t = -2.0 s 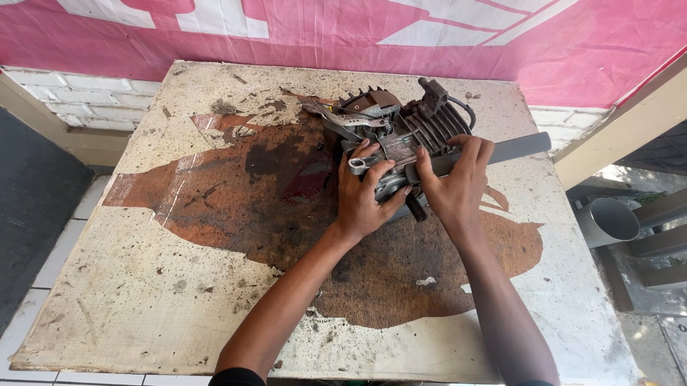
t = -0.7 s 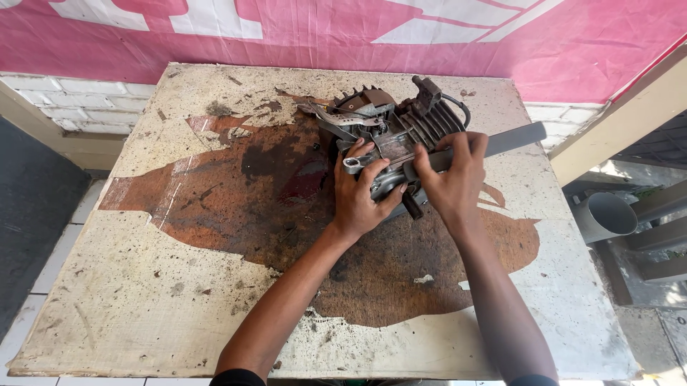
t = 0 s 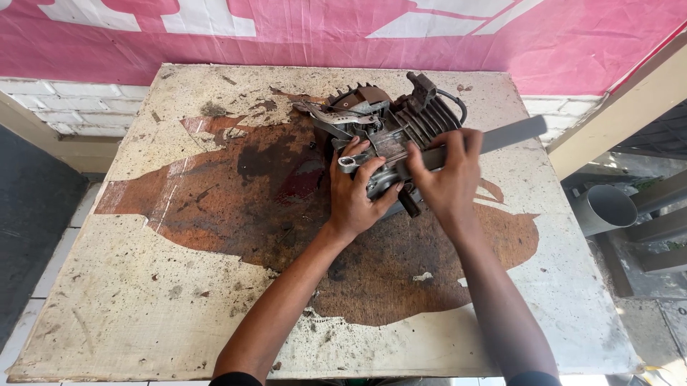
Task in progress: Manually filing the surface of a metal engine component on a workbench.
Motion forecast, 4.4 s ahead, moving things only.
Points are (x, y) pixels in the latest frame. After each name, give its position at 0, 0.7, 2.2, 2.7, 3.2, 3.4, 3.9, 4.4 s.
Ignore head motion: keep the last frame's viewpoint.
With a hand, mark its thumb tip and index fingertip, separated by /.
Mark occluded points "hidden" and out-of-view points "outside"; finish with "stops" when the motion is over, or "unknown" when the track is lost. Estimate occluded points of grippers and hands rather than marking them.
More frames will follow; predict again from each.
long flat grey metal file: (473, 148) (444, 158) (463, 149) (446, 154) (446, 146) (458, 144) (442, 150) (447, 147)
right hand: (407, 146)/(432, 146) (379, 161)/(407, 153) (394, 150)/(427, 144) (382, 159)/(414, 150) (381, 159)/(411, 144) (394, 153)/(424, 142) (376, 163)/(406, 148) (382, 157)/(410, 147)

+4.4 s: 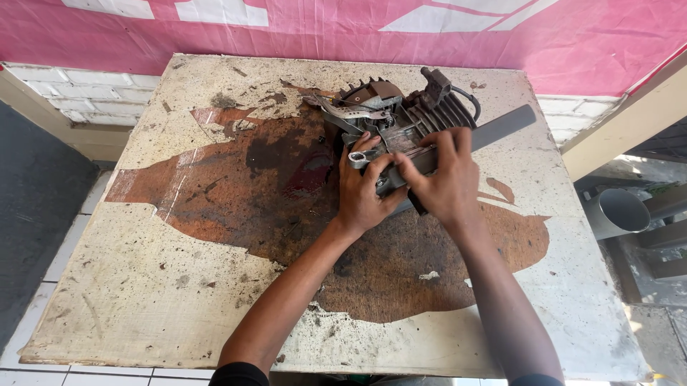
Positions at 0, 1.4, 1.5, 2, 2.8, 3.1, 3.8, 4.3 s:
long flat grey metal file: (463, 145) (486, 145) (460, 151) (464, 149) (465, 152) (472, 149) (478, 146) (481, 148)
right hand: (395, 153)/(423, 144) (413, 146)/(439, 146) (394, 157)/(418, 154) (395, 154)/(422, 149) (389, 157)/(419, 150) (401, 151)/(429, 146) (411, 149)/(439, 142) (413, 148)/(438, 143)

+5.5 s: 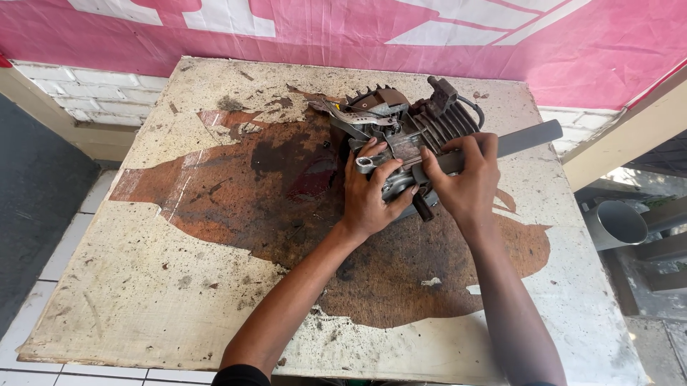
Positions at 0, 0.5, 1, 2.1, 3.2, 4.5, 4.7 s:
long flat grey metal file: (487, 150) (481, 152) (470, 159) (495, 152) (475, 156) (457, 166) (490, 157)
right hand: (423, 154)/(446, 152) (412, 159)/(438, 155) (399, 164)/(424, 157) (428, 153)/(451, 147) (401, 164)/(435, 158) (399, 169)/(426, 166) (422, 157)/(452, 157)

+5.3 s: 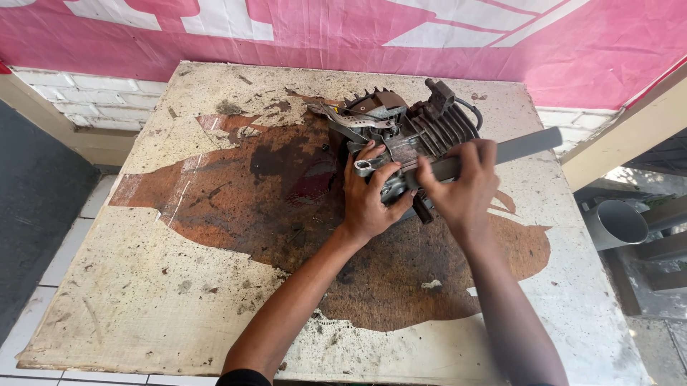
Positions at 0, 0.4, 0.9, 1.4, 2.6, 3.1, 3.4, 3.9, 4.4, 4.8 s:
long flat grey metal file: (484, 158) (485, 157) (469, 160) (459, 164) (497, 163) (501, 154) (476, 159) (487, 159) (506, 156) (516, 147)
right hand: (419, 156)/(447, 156) (422, 154)/(449, 155) (406, 162)/(433, 160) (396, 168)/(420, 167) (435, 150)/(457, 153) (432, 164)/(468, 155) (406, 187)/(441, 167) (427, 177)/(449, 164) (443, 169)/(463, 162) (449, 148)/(468, 149)

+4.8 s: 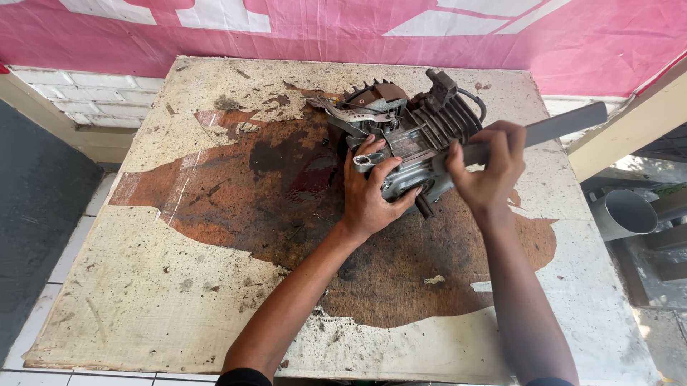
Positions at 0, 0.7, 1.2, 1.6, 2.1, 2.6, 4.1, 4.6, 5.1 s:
long flat grey metal file: (520, 137) (513, 139) (511, 138) (492, 138) (538, 107) (514, 132) (503, 145) (501, 143) (509, 144)
right hand: (450, 140)/(470, 140) (453, 139)/(469, 140) (458, 132)/(465, 146) (435, 138)/(444, 148) (491, 114)/(503, 82) (464, 127)/(491, 98) (470, 129)/(457, 145) (470, 129)/(458, 147) (473, 131)/(467, 146)

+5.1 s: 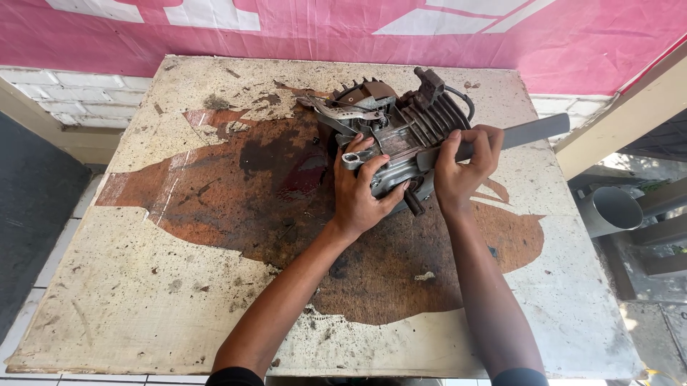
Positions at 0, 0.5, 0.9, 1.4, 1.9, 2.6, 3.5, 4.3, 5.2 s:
long flat grey metal file: (494, 142) (496, 145) (501, 141) (509, 145) (509, 147) (475, 150) (479, 146) stops
right hand: (459, 129)/(454, 144) (463, 130)/(457, 142) (456, 129)/(449, 140) (468, 124)/(462, 139) (467, 129)/(461, 143) (434, 138)/(430, 154) (440, 136)/(435, 150) (441, 137)/(436, 152) (436, 137)/(433, 151)

